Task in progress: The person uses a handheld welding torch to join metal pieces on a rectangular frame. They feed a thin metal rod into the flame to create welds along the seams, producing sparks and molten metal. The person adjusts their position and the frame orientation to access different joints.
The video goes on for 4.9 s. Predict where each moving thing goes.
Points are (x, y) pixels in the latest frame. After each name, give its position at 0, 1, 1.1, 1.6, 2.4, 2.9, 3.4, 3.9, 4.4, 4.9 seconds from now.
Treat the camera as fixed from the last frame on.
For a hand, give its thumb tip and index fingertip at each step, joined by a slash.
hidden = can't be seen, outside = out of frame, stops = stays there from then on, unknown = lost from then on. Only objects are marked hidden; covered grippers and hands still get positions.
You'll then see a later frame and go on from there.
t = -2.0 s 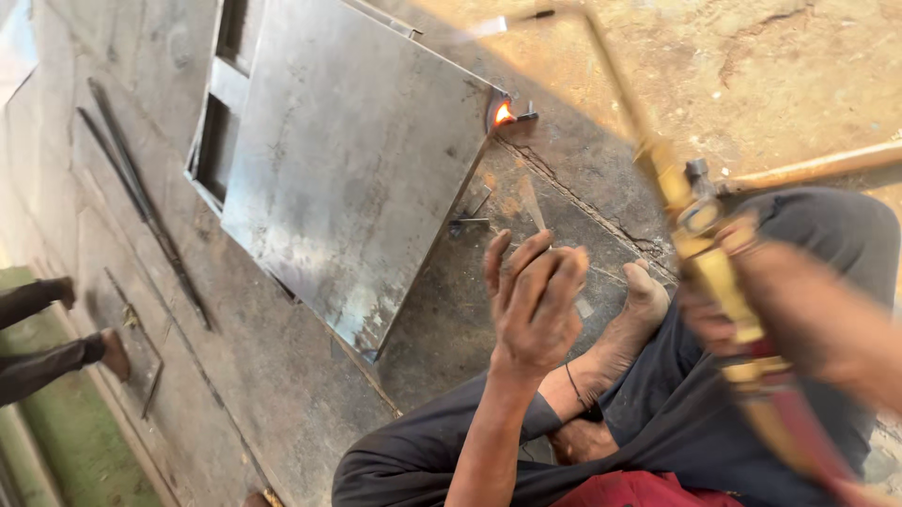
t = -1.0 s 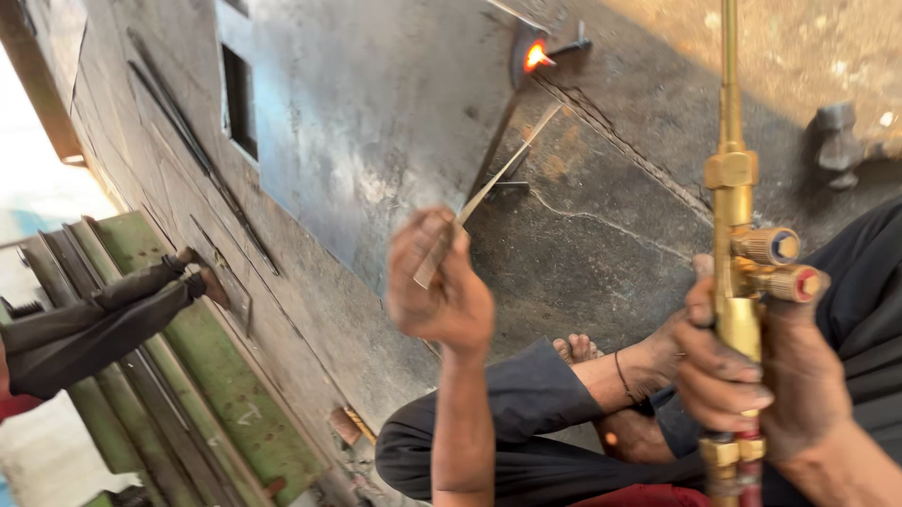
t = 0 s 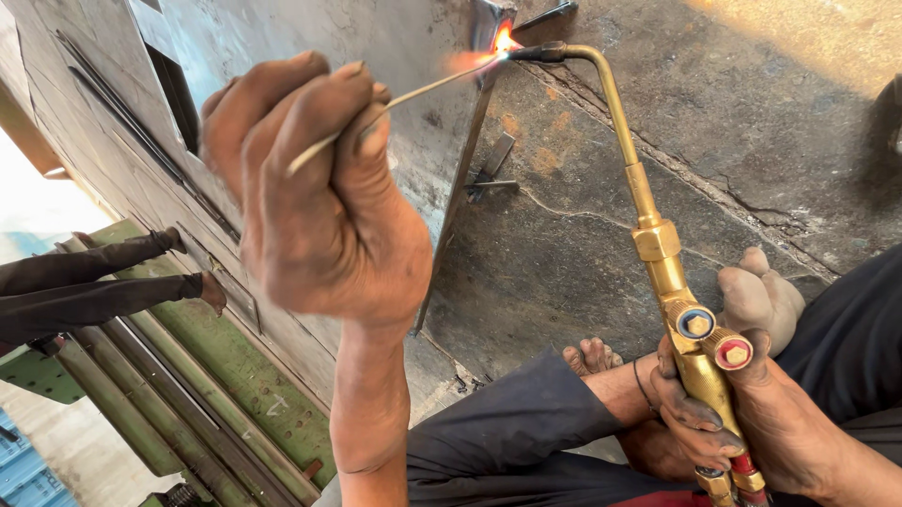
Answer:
brass gas welding torch with hoses: (667, 277) (668, 276) (667, 274) (672, 264) (660, 265) outside (560, 201) (583, 208) (479, 347) (379, 217)
thin metal filler rod: (395, 103) (402, 120) (403, 117) (411, 110) (392, 125) (340, 203) (314, 311) (241, 324) outside (77, 404)
left hand: (381, 120)/(357, 91) (384, 147)/(369, 130) (385, 144)/(370, 127) (400, 128)/(379, 108) (388, 144)/(366, 121) (401, 252)/(360, 272) (553, 366)/(510, 270) (391, 419)/(369, 379) outside outside/(117, 461)
right hand: (744, 336)/(660, 365) (751, 333)/(661, 362) (753, 333)/(665, 361) (753, 326)/(677, 354) (742, 324)/(666, 360) (804, 270)/(691, 301) (755, 334)/(622, 320) (700, 318)/(617, 308) (499, 464)/(531, 394) (393, 269)/(421, 266)

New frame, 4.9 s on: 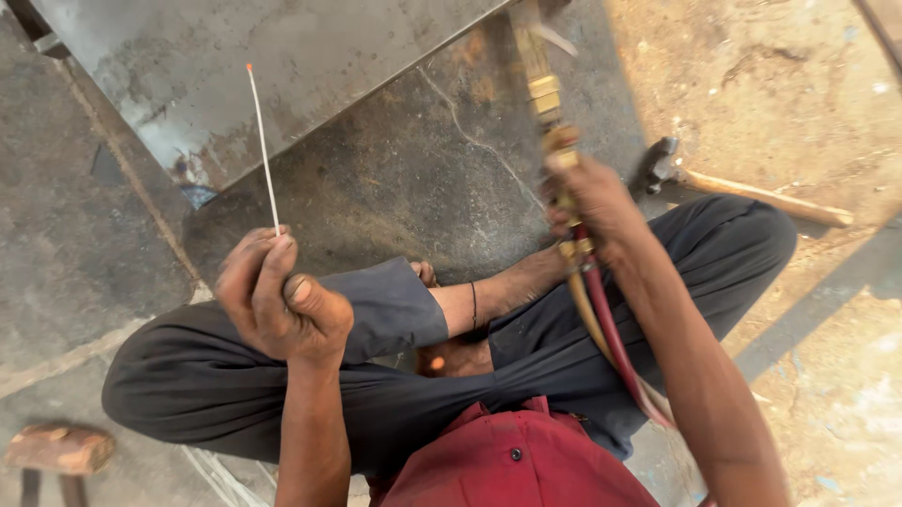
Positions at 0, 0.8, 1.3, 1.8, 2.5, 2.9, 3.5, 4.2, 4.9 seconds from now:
brass gas welding torch with hoses: (550, 118) (691, 122) outside (804, 2) (692, 133) (670, 143) (671, 135) (668, 135) (657, 143)
thin metal filler rod: (265, 155) (251, 121) (278, 126) (466, 142) outside outside outside outside outside
left hand: (299, 285)/(288, 241) (274, 266)/(260, 221) (302, 253)/(288, 218) (427, 231)/(425, 213) (557, 95)/(564, 82) (545, 100)/(551, 87) stops
right hand: (551, 162)/(549, 168) (680, 161)/(659, 182) outside (854, 82)/(743, 117) (731, 196)/(678, 208) (702, 206)/(666, 210) (710, 199)/(663, 210) (707, 199)/(662, 213) (697, 200)/(653, 210)

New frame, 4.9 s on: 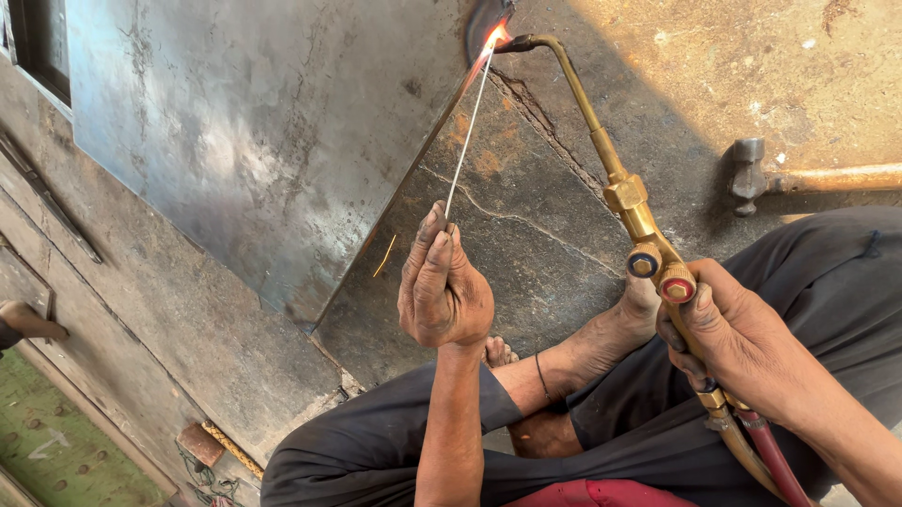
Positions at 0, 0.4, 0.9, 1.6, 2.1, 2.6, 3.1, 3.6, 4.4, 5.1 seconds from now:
brass gas welding torch with hoses: (638, 221) (644, 216) (643, 219) (641, 221) (639, 226) (634, 236) (638, 235) (629, 241) (690, 160) hidden
thin metal filler rod: (468, 135) (466, 134) (467, 136) (468, 138) (467, 138) (466, 147) (468, 149) (470, 152) (280, 222) (236, 442)
right hand: (687, 292)/(657, 293) (693, 287)/(655, 287) (695, 292)/(656, 298) (692, 294)/(660, 300) (689, 306)/(659, 307) (689, 318)/(659, 317) (689, 317)/(660, 316) (680, 320)/(650, 319) (753, 230)/(670, 280) unknown

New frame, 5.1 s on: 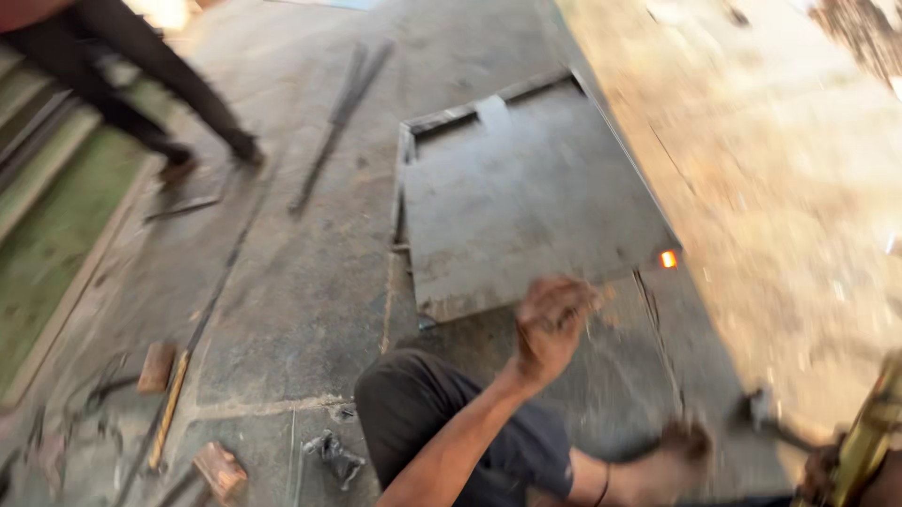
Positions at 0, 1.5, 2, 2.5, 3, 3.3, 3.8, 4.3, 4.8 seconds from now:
brass gas welding torch with hoses: hidden (772, 401) (780, 402) (811, 411) (811, 419) (827, 408) (845, 403) (847, 409) (843, 422)
thin metal filler rod: (592, 299) (833, 272) (850, 272) (874, 276) (901, 281) outside outside stops
left hand: (601, 298)/(599, 293) (815, 270)/(824, 261) (824, 271)/(829, 261) (872, 339)/outside (878, 453)/outside (881, 296)/(881, 285) (867, 437)/(901, 434) (870, 443)/(882, 442) (879, 280)/(884, 271)

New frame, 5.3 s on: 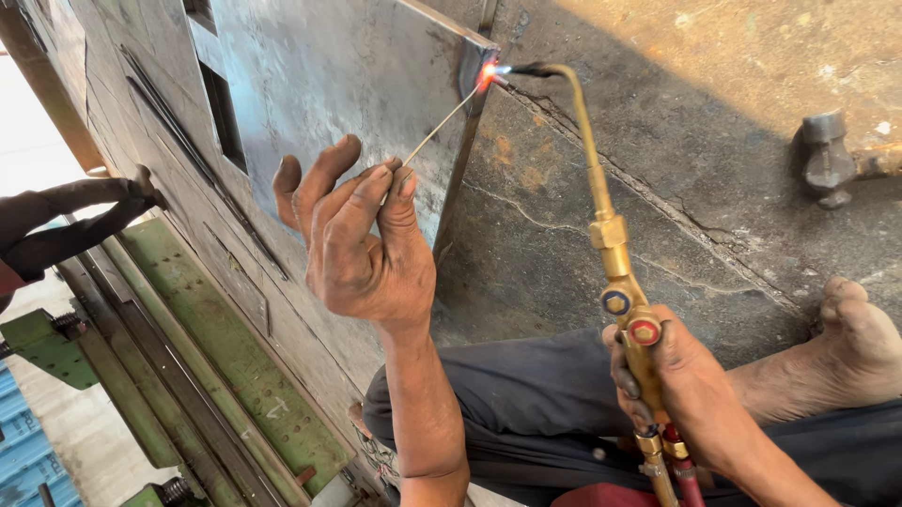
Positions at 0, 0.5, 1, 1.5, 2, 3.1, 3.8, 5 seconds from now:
brass gas welding torch with hoses: (616, 261) (586, 265) (587, 265) (592, 268) (594, 267) (536, 137) (540, 144) (543, 150)
thin metal filler rod: (435, 131) (439, 139) (438, 140) (438, 140) (429, 141) (386, 101) stops
left hand: (415, 174)/(395, 179) (417, 177)/(399, 182) (415, 183)/(399, 188) (412, 183)/(396, 188) (423, 186)/(403, 188) (434, 187)/(421, 217) (436, 181)/(422, 205) (432, 183)/(418, 203)
right hand: (666, 325)/(611, 339) (634, 322)/(599, 345) (637, 320)/(604, 350) (645, 323)/(606, 352) (659, 325)/(603, 347) (588, 182)/(593, 235) (599, 193)/(593, 248) (604, 201)/(602, 248)

